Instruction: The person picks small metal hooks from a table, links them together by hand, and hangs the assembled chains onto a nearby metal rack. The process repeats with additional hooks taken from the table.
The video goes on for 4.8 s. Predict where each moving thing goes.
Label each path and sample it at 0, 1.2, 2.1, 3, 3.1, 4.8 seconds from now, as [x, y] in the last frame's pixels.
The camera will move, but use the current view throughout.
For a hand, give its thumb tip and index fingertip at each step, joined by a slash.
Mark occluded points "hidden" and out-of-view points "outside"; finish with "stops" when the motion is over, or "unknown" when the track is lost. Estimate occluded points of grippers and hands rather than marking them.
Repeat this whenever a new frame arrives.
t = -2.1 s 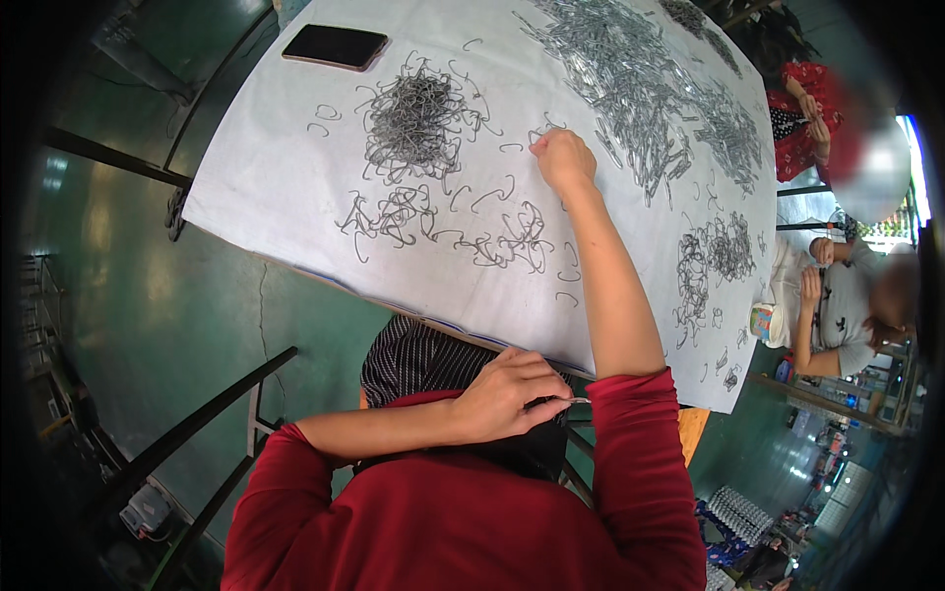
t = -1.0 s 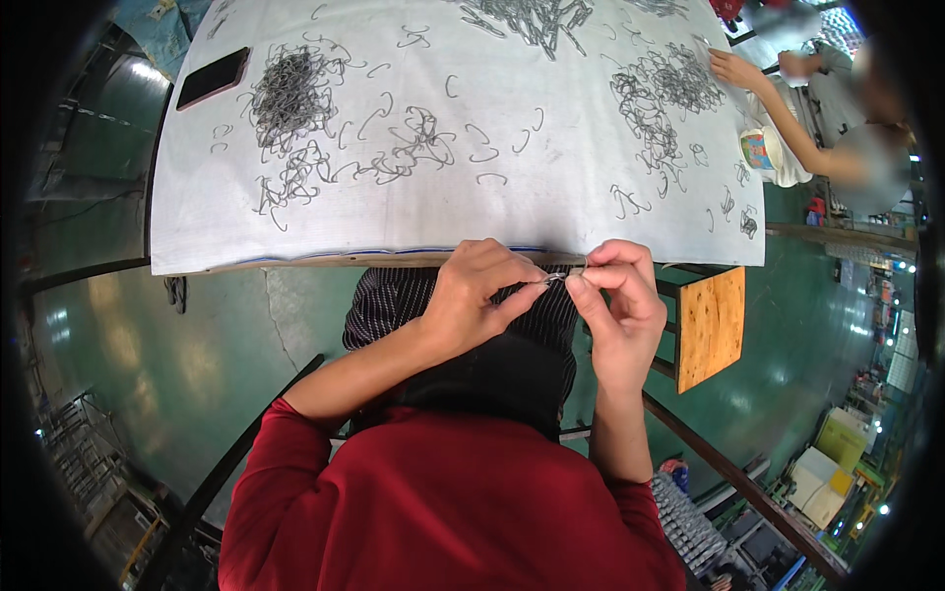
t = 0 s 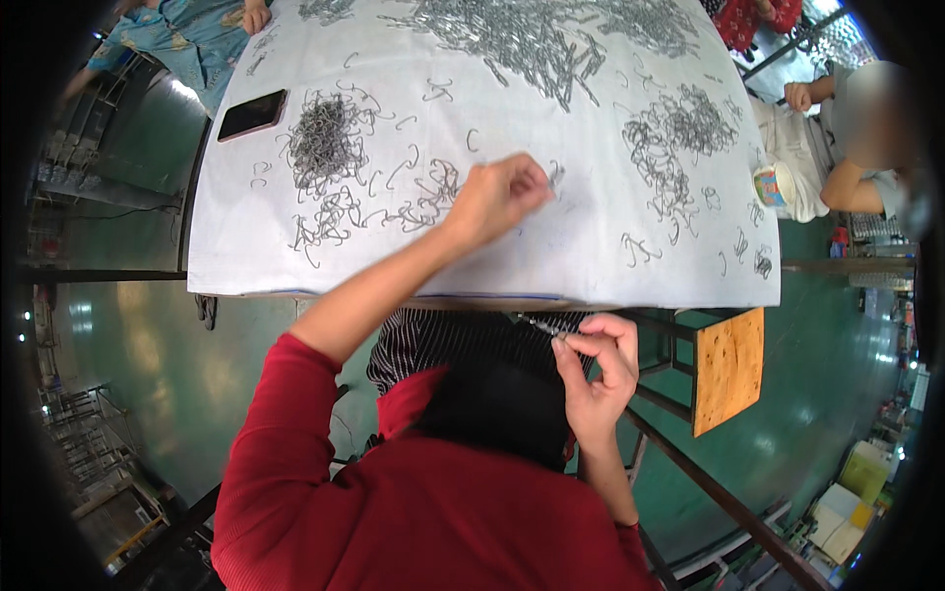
chain of metal hooks and links: [540, 325] [525, 329] [575, 321] [727, 584] outside hidden
left hand: [541, 191]/[535, 184] [536, 339]/[528, 327] [573, 328]/[567, 316] [626, 295]/[666, 297] [624, 287]/[662, 297] [620, 284]/[652, 295]
right hand: [557, 341]/[566, 337] [432, 160]/[433, 156] [610, 328]/[637, 334] unknown

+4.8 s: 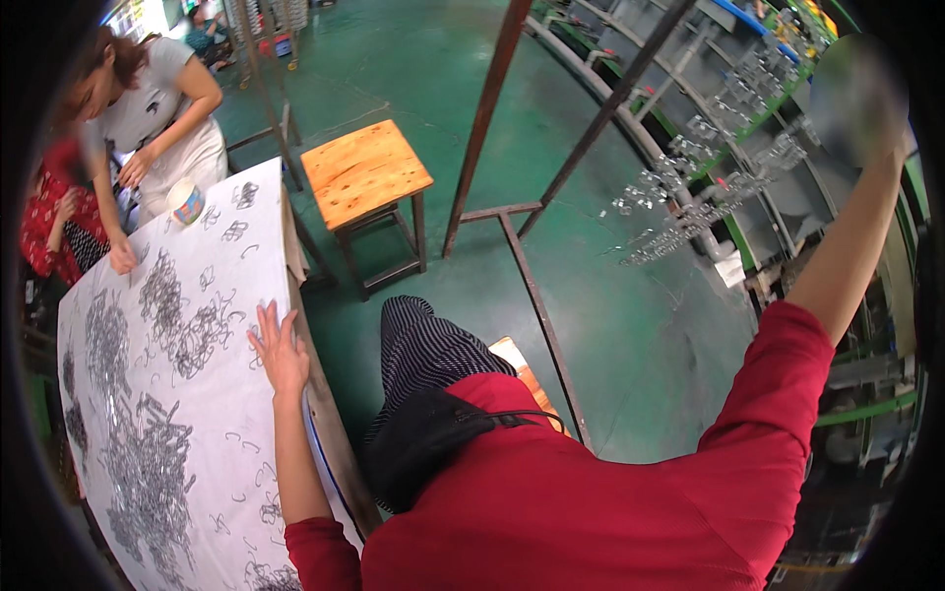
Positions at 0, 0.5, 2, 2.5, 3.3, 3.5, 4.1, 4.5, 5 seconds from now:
chain of metal hooks and links: hidden hidden [226, 452] [204, 396] [203, 449] [212, 462] [209, 496] [179, 457] [151, 398]
left hand: [294, 345]/[291, 314] [297, 361]/[277, 341] [236, 458]/[236, 461] [202, 442]/[197, 439] [184, 455]/[188, 457] [192, 473]/[193, 475] [204, 496]/[202, 497] [189, 459]/[186, 462] [182, 434]/[174, 427]

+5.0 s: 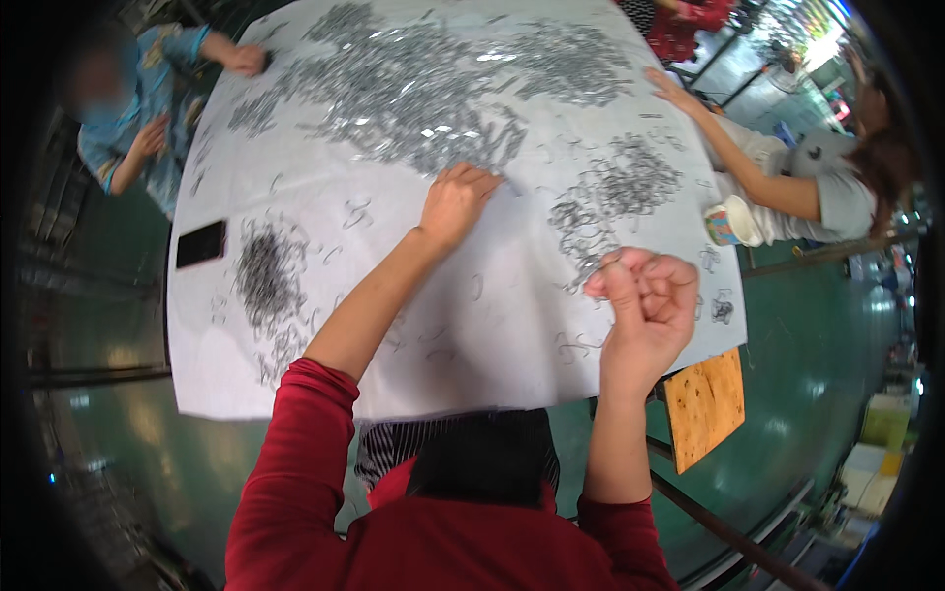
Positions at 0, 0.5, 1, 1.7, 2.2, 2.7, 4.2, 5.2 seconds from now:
chain of metal hooks and links: [586, 276] [583, 299] [495, 276] [393, 255] [458, 222] [535, 266] [425, 408] [540, 313]
left hand: [487, 195]/[496, 183] [506, 184]/[505, 176] [494, 258]/[485, 239] [398, 226]/[389, 208] [460, 234]/[453, 217] [462, 189]/[448, 177] [413, 366]/[402, 298] [505, 218]/[500, 179]
right hand: [608, 270]/[641, 268] [562, 280]/[582, 274] [499, 294]/[522, 286] [491, 287]/[488, 279] [495, 170]/[525, 137] [609, 197]/[667, 170] [441, 375]/[488, 369] [610, 456]/[602, 461]

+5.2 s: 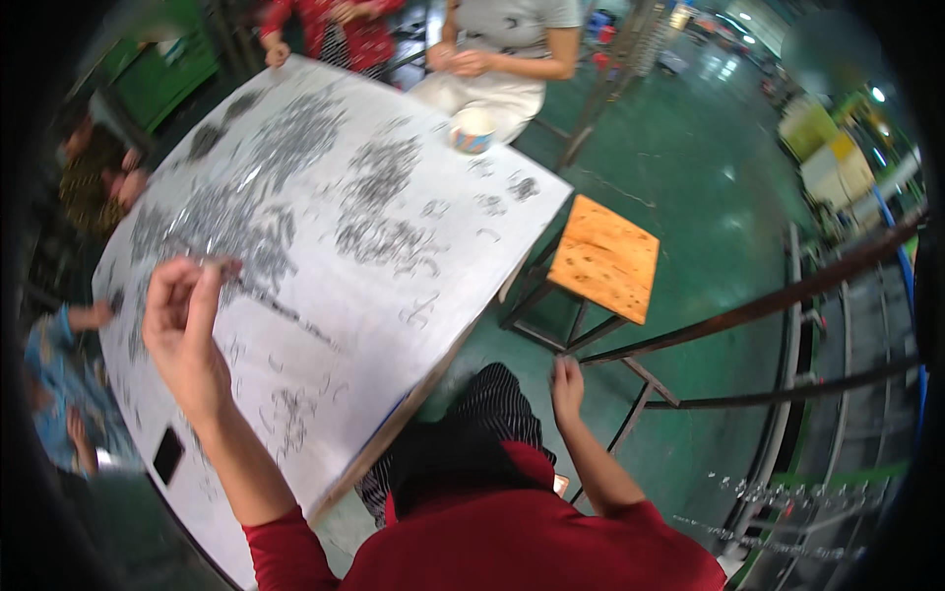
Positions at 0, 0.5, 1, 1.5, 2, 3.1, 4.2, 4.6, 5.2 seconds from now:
chain of metal hooks and links: [266, 300] [327, 237] [322, 307] [439, 467] [428, 446] [416, 435] [405, 440] [406, 443] [397, 445]
left hand: [209, 273]/[201, 261] [268, 207]/[264, 200] [268, 303]/[273, 278] [447, 467]/[440, 465] [427, 451]/[421, 446] [416, 444]/[409, 437] [262, 354]/[240, 341] [319, 308]/[311, 311] [384, 421]/[380, 418]
right hand: [553, 369]/[553, 378] [529, 484]/[530, 496] [557, 502]/[565, 515] [365, 352]/[364, 346] [341, 376]/[335, 374] [420, 432]/[422, 428] [423, 446]/[418, 441] [418, 447]/[414, 440] [407, 444]/[407, 437]

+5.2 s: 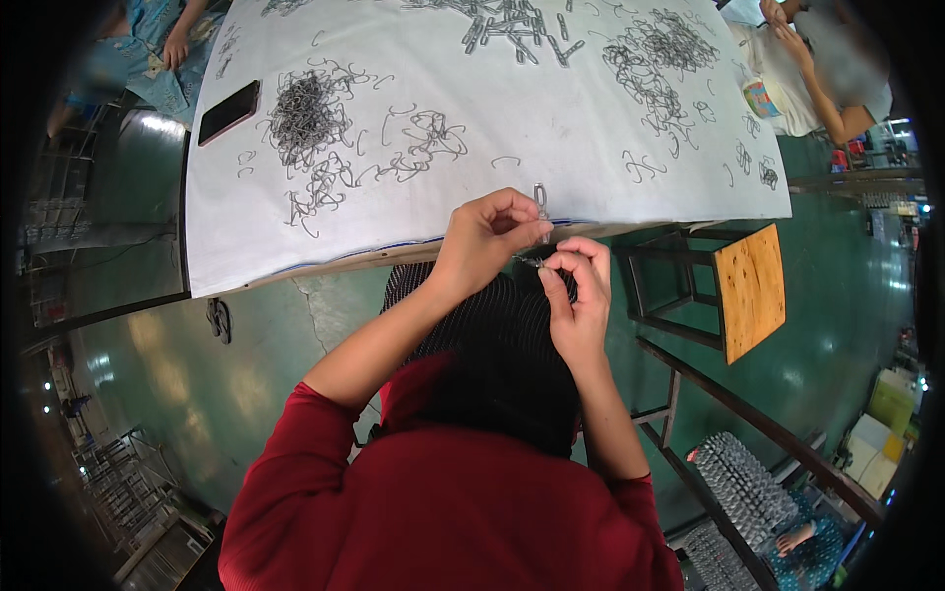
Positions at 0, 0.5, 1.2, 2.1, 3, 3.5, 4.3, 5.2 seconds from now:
chain of metal hooks and links: [532, 262] [537, 246] [513, 274] [515, 276] [517, 278] [524, 281] [529, 272] [555, 271]
left hand: [542, 227]/[537, 221] [533, 262]/[523, 256] [515, 284]/[510, 271] [513, 286]/[507, 277] [516, 286]/[507, 279] [518, 289]/[511, 281] [526, 281]/[518, 272] [546, 142]/[543, 132]
right hand: [543, 270]/[550, 264] [538, 274]/[545, 272] [441, 149]/[438, 147] [484, 127]/[477, 125] [478, 98]/[463, 98] [493, 109]/[485, 111] [525, 171]/[524, 173] [574, 294]/[581, 290]

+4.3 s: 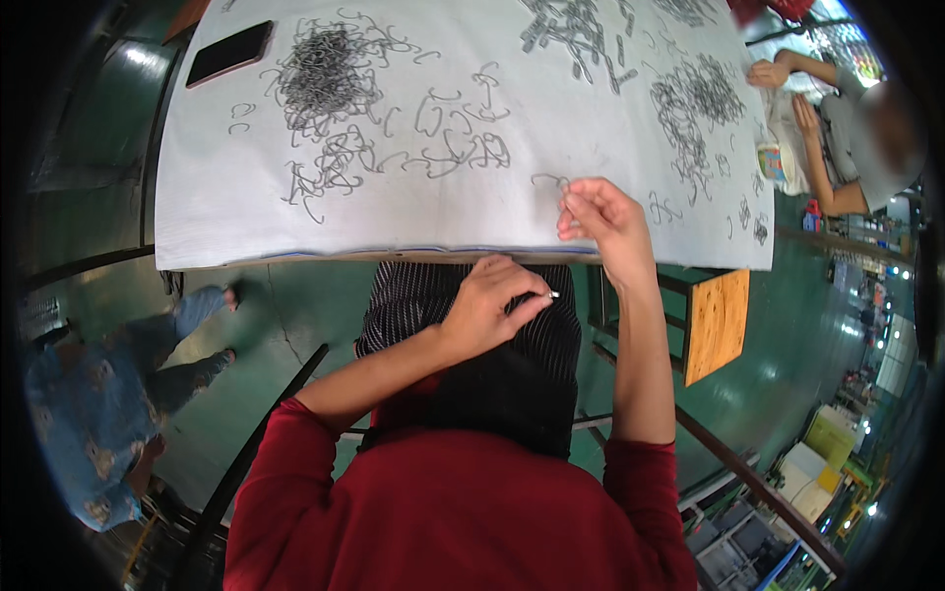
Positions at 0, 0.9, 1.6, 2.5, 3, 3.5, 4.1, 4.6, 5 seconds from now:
chain of metal hooks and links: [549, 295] [584, 305] [578, 302] [576, 291] [546, 299] [543, 295] [536, 281] stops
left hand: [544, 304]/[539, 295] [588, 168]/[585, 156] [600, 160]/[591, 155] [554, 304]/[560, 293] [528, 305]/[527, 295] [525, 301]/[523, 291] [517, 286]/[517, 277] stops
right hand: [568, 195]/[564, 196] [597, 329]/[605, 326] [579, 316]/[588, 312] [587, 263]/[589, 251] [382, 134]/[364, 141] [401, 146]/[389, 147] [401, 111]/[403, 107] [421, 69]/[411, 72] [427, 111]/[431, 107]

